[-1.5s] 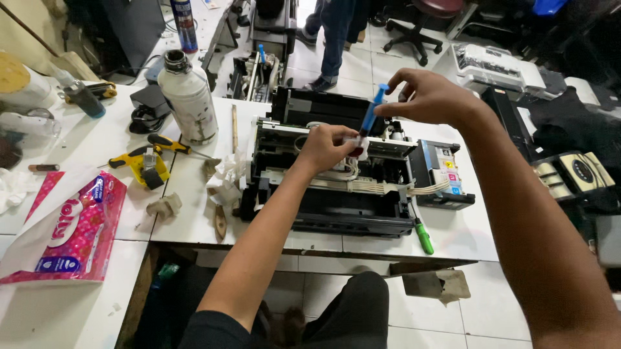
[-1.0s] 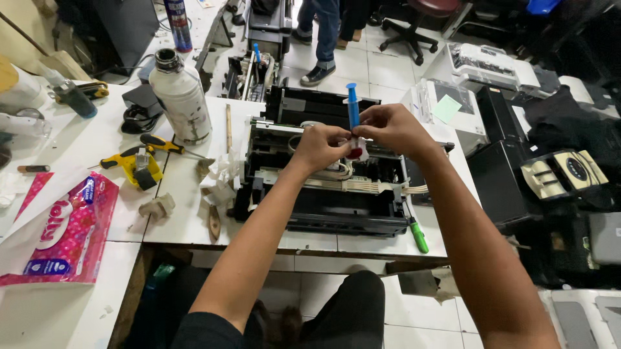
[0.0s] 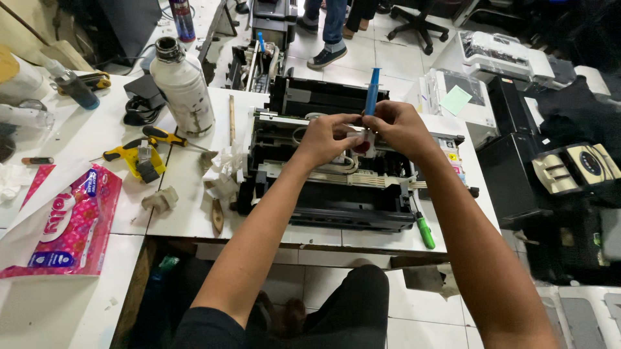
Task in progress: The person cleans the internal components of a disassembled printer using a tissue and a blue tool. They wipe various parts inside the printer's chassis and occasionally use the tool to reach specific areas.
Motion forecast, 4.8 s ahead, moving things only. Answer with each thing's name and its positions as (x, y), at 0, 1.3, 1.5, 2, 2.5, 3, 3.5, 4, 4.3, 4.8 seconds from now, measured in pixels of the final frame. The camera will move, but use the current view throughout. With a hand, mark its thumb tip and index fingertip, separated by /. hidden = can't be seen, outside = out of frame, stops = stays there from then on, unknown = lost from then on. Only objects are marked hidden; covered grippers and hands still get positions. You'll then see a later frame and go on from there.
blue syringe: (372, 100) (377, 108) (376, 109) (379, 110) (374, 111) (401, 104) (426, 119) (389, 111) (319, 86) (194, 42)
white ink damper with red ink: (362, 143) (355, 149) (356, 150) (355, 150) (354, 154) (355, 150) (359, 144) (355, 136) hidden hidden
left hand: (361, 141)/(361, 116) (362, 146)/(363, 117) (363, 146)/(364, 116) (360, 151)/(363, 117) (362, 154)/(365, 115) (359, 149)/(363, 118) (357, 140)/(364, 117) (348, 134)/(354, 115) (346, 137)/(348, 128) (339, 138)/(323, 138)
right hand: (360, 117)/(363, 117) (361, 127)/(363, 120) (360, 127)/(364, 120) (365, 124)/(365, 120) (361, 127)/(356, 121) (388, 120)/(385, 107) (412, 124)/(410, 110) (404, 128)/(379, 93) (336, 84)/(324, 85) (195, 40)/(177, 21)

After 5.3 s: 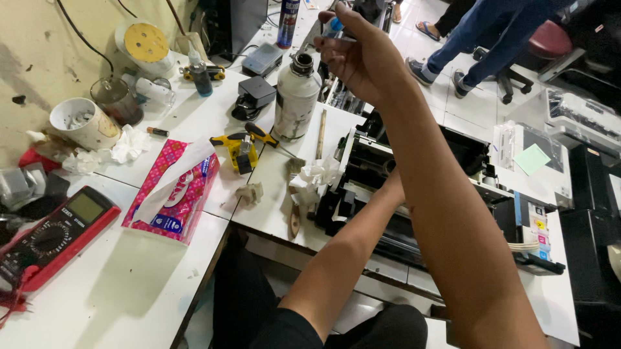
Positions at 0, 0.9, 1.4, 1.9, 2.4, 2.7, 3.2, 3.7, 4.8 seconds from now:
blue syringe: (329, 31) (312, 47) (464, 54) (512, 200) (493, 198) (488, 199) (485, 199) stops
left hand: (428, 172)/(411, 170) (440, 183)/(451, 165) (442, 187)/(447, 159) (433, 184)/(448, 161) (437, 183)/(463, 167) (438, 182)/(468, 169) (440, 185)/(472, 175) (439, 186)/(470, 174) (442, 188)/(461, 172)
right hand: (341, 8)/(325, 22) (317, 20)/(312, 30) (504, 37)/(508, 45) (486, 209)/(509, 191) (459, 212)/(480, 192) (458, 212)/(471, 195) (458, 213)/(469, 196) (459, 214)/(465, 200) (459, 215)/(465, 201)

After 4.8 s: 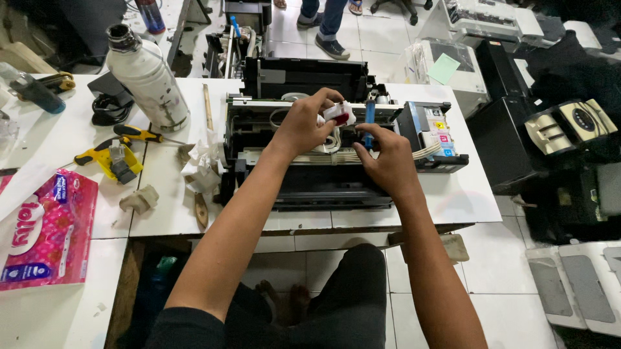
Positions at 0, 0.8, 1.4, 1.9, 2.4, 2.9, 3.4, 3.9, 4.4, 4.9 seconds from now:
blue syringe: (370, 122) (369, 123) (367, 122) (367, 123) (366, 122) (369, 120) (366, 121) (368, 121) (358, 133) (359, 134)
left hand: (335, 124)/(343, 100) (334, 125)/(342, 96) (336, 123)/(343, 104) (336, 121)/(345, 102) (336, 121)/(347, 100) (334, 124)/(343, 104) (334, 129)/(343, 105) (333, 120)/(340, 103) (331, 129)/(336, 110) (328, 128)/(332, 111)
right hand: (355, 145)/(355, 128) (355, 147)/(354, 128) (355, 147)/(353, 128) (354, 148)/(353, 131) (354, 147)/(352, 128) (353, 142)/(354, 126) (350, 148)/(349, 128) (352, 144)/(352, 125) (344, 164)/(342, 140) (347, 165)/(347, 140)

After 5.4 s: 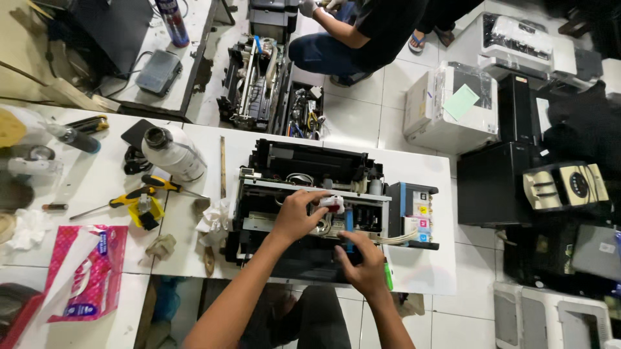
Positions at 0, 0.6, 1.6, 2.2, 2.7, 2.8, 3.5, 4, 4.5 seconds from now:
blue syringe: (349, 227) (371, 243) (360, 225) (359, 223) (360, 221) (359, 221) (357, 224) (355, 223) (347, 219)
white ink damper with red ink: (332, 205) (330, 205) (327, 220) stops
left hand: (325, 209)/(329, 191) (324, 214)/(327, 201) (328, 223)/(334, 212) (328, 224)/(331, 214) (330, 226)/(329, 214) (329, 226)/(329, 215) (329, 221)/(330, 214) (329, 221)/(331, 214) (324, 224)/(330, 215)
right hand: (337, 248)/(340, 233) (366, 243)/(369, 235) (365, 225)/(364, 219) (363, 223)/(361, 215) (361, 221)/(361, 214) (360, 221)/(361, 214) (358, 225)/(358, 219) (356, 225)/(356, 217) (350, 222)/(348, 212)

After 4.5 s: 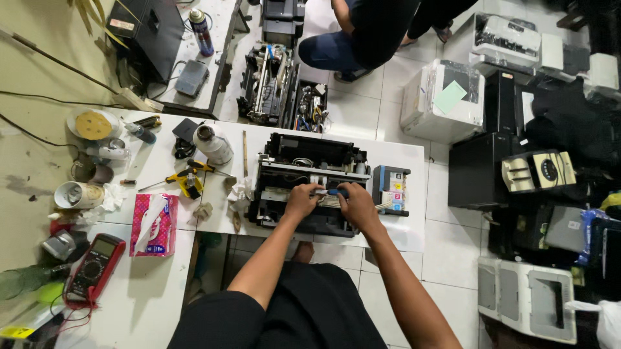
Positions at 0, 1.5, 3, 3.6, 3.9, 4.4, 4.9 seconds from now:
blue syringe: (336, 192) (339, 195) (340, 185) (339, 177) (337, 179) (334, 186) (334, 185)
right hand: (338, 194)/(337, 187) (342, 190)/(344, 190) (340, 182)/(337, 178) (342, 163)/(343, 162) (339, 170)/(341, 168) (338, 184)/(341, 180) (338, 185)/(342, 181)

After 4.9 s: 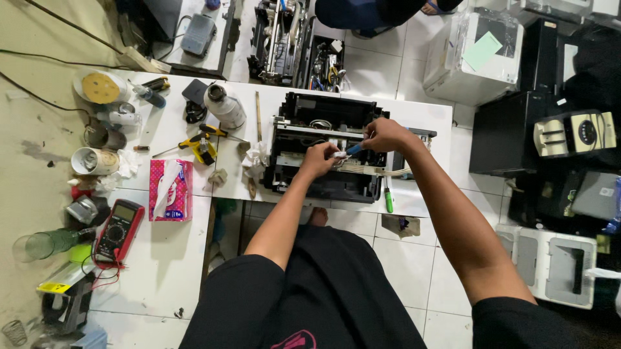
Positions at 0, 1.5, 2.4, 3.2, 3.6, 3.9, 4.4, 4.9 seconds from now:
blue syringe: (356, 148) (357, 148) (352, 143) (352, 147) (353, 146) (357, 145) (361, 133) (345, 128)
right hand: (361, 147)/(365, 143) (357, 146)/(362, 143) (350, 141)/(351, 131) (349, 138)/(348, 137) (350, 137)/(351, 137) (355, 139)/(358, 135) (360, 134)/(355, 132) (350, 125)/(349, 112)

